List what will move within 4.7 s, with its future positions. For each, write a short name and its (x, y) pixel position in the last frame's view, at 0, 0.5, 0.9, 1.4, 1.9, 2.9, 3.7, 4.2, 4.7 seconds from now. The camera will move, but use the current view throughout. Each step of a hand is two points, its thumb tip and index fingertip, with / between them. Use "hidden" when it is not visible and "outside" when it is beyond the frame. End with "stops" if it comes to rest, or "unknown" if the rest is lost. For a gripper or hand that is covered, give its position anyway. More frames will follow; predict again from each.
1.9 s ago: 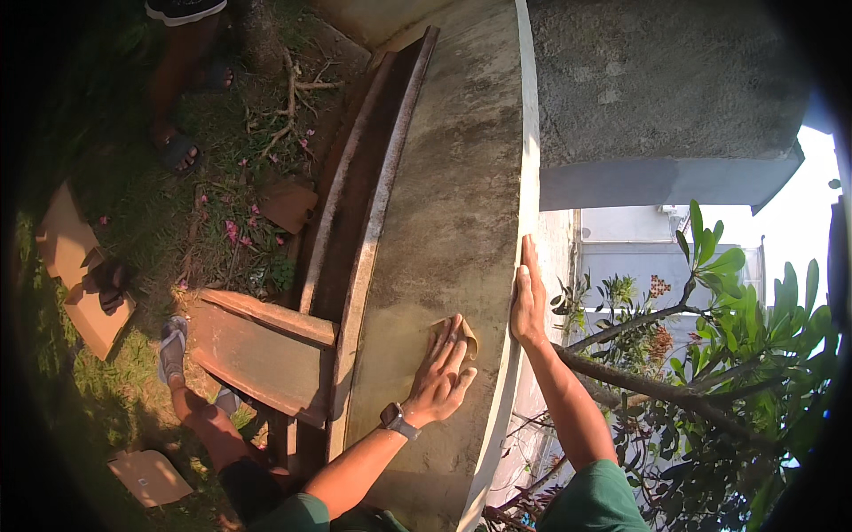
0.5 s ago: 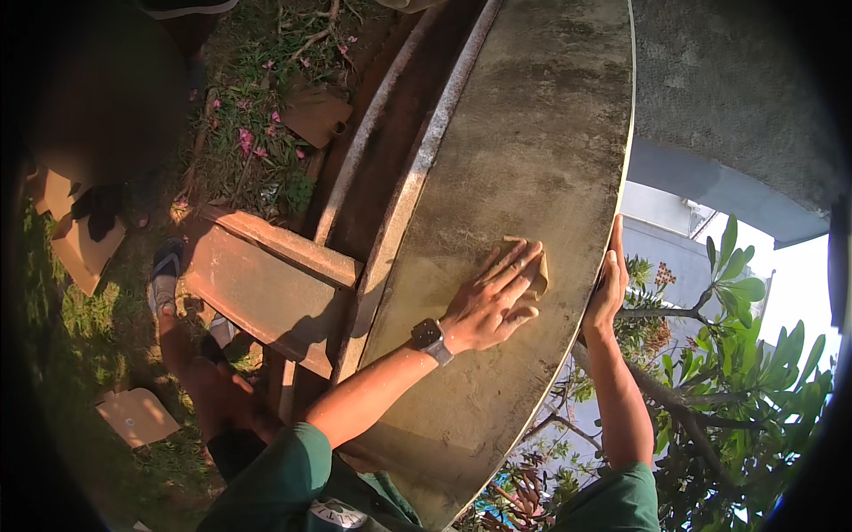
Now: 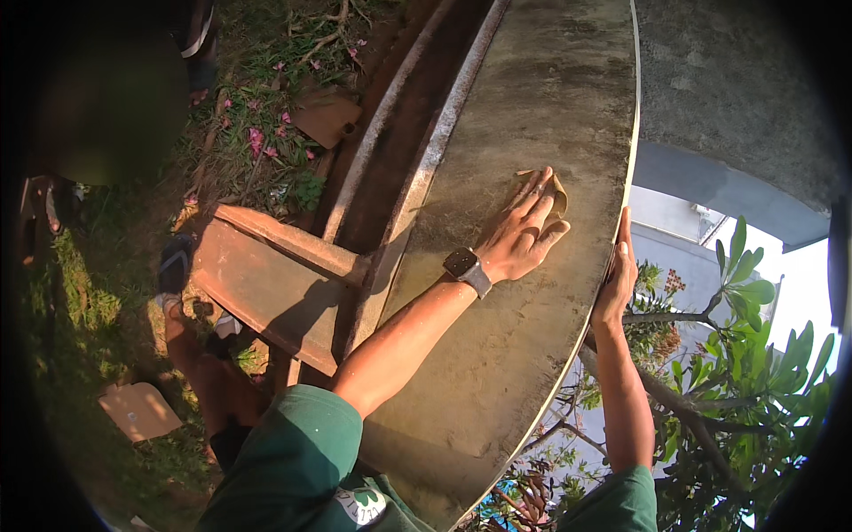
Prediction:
folded piece of sandpaper: (547, 194) (477, 257) (436, 247) (416, 280) (420, 272) (495, 185) (529, 187) (468, 205) (558, 167)
left hand: (553, 273)/(536, 215) (510, 293)/(489, 237) (457, 278)/(437, 240) (447, 286)/(424, 244) (441, 287)/(422, 248) (515, 232)/(493, 183) (542, 234)/(518, 190) (476, 193)/(481, 190) (579, 154)/(566, 173)
right hand: (625, 241)/(624, 210) (623, 241)/(624, 210) (620, 240)/(625, 213) (624, 242)/(626, 209) (621, 245)/(622, 210) (621, 249)/(623, 218) (600, 259)/(611, 233) (567, 259)/(596, 228) (567, 239)/(602, 245)

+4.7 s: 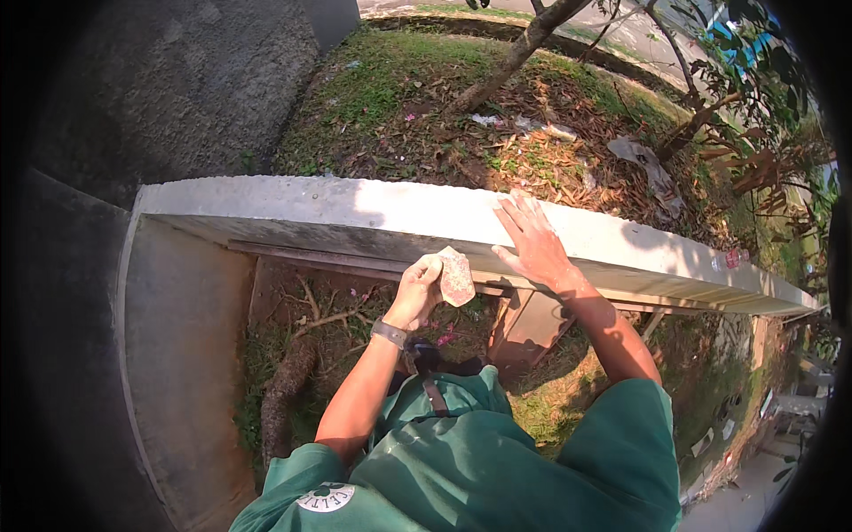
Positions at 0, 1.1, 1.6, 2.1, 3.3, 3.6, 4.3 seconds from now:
folded piece of sandpaper: (455, 277) (411, 392) (326, 335) (331, 299) (451, 236) (461, 251) (459, 224)
left hand: (438, 260)/(452, 256) (344, 171)/(354, 170) (326, 337)/(335, 333) (335, 298)/(352, 280) (488, 203)/(496, 180) stops
right hand: (496, 254)/(493, 211) (422, 386)/(422, 388) (325, 351)/(354, 334) (335, 310)/(341, 290) (437, 241)/(448, 239) (455, 253)/(469, 255) (443, 233)/(457, 233)

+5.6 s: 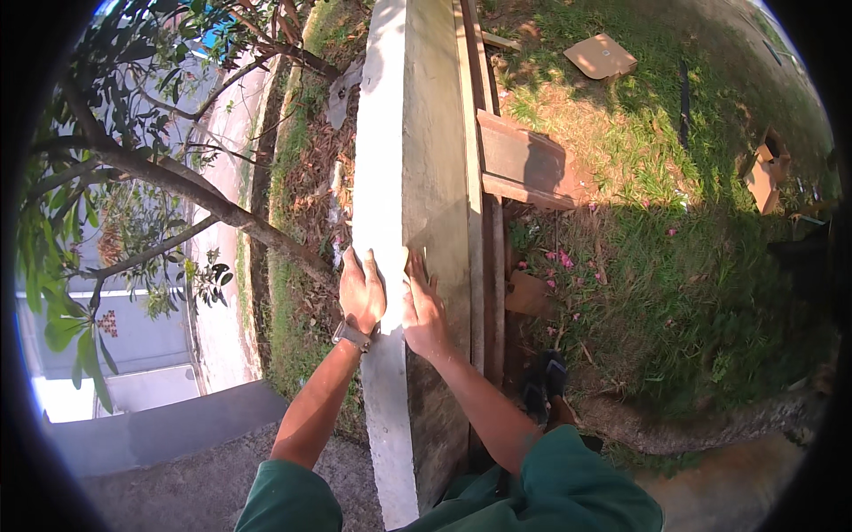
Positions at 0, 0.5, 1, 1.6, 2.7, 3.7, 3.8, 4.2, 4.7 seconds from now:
folded piece of sandpaper: (414, 262) (416, 255) (413, 303) (415, 279) (420, 271) (412, 270) (461, 261) (447, 250) (404, 259)
right hand: (404, 292)/(407, 263) (413, 286)/(409, 271) (411, 292)/(408, 272) (410, 298)/(412, 265) (414, 237)/(416, 209) (429, 276)/(435, 251) (439, 267)/(445, 252) (426, 263)/(435, 242) (403, 286)/(418, 252)

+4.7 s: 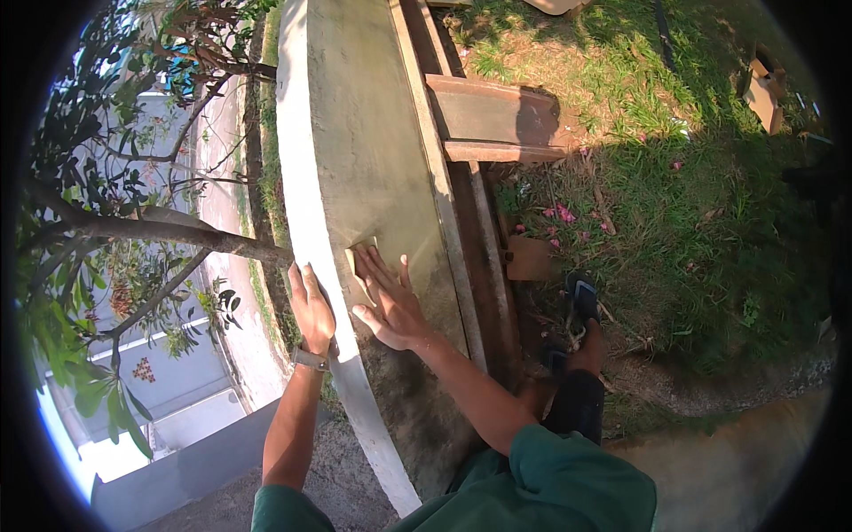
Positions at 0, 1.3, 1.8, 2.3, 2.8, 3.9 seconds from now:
folded piece of sandpaper: (362, 259) (313, 243) (423, 190) (323, 182) (352, 159) (398, 114)
left hand: (304, 268)/(297, 259) (300, 300)/(289, 300) (295, 303)/(288, 304) (295, 302)/(286, 301) (301, 303)/(288, 302) (305, 297)/(300, 299)
right hand: (364, 289)/(378, 247) (327, 274)/(338, 224) (371, 211)/(401, 190) (330, 219)/(353, 172) (347, 188)/(370, 159) (354, 112)/(376, 107)

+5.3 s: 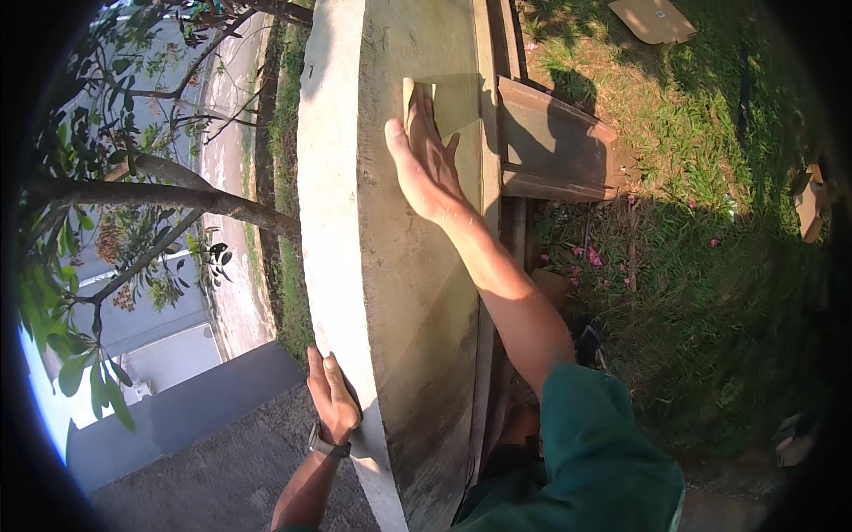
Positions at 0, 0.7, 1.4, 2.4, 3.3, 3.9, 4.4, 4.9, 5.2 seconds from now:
folded piece of sandpaper: (418, 101) (407, 297) (399, 382) (361, 384) (669, 455) hidden (710, 461) (773, 432) (767, 456)
left hand: (324, 358)/(321, 342) (319, 339)/(307, 315) (332, 417)/(327, 395) (321, 414)/(329, 402) (329, 380)/(346, 364) (334, 373)/(349, 360) (339, 381)/(350, 379) stops
right hand: (407, 111)/(437, 88) (393, 339)/(416, 286) (404, 404)/(428, 357) (373, 411)/(382, 356) (675, 451)/(672, 445) unknown

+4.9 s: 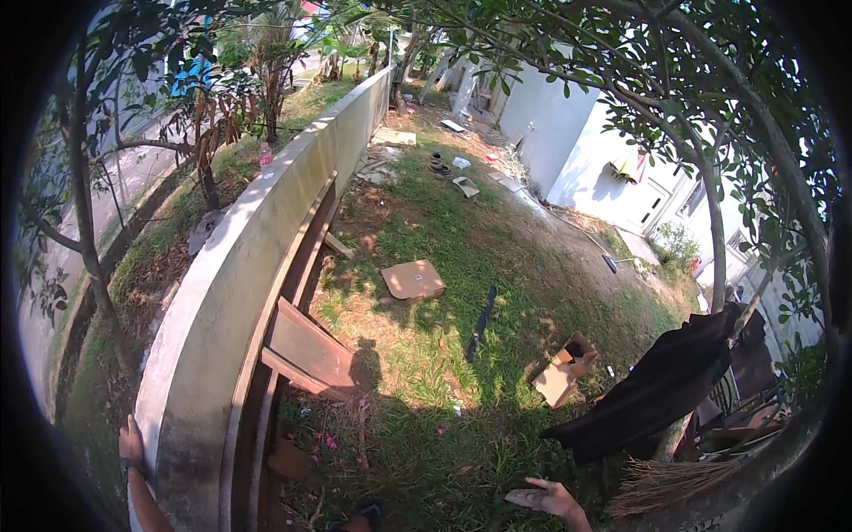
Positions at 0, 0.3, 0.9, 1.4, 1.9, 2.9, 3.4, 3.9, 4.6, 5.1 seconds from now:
folded piece of sandpaper: (524, 499) (522, 508) outside (204, 431) (222, 442) (229, 404) (223, 440) (223, 409) (205, 414) (184, 412)
left hand: (130, 414)/(128, 428) (129, 414)/(130, 431) (132, 410)/(133, 427) (136, 414)/(141, 426) (132, 420)/(137, 424) (115, 430)/(110, 417) (111, 425)/(109, 416) (114, 419)/(114, 413) (114, 415)/(114, 410) (122, 410)/(119, 409)
right hand: (527, 496)/(524, 486) (531, 512)/(521, 496) outside/(419, 530) (193, 442)/(210, 429) (216, 428)/(230, 416) (215, 420)/(234, 410) (211, 431)/(233, 422) (210, 413)/(227, 404) (191, 416)/(212, 405) (177, 426)/(198, 417)

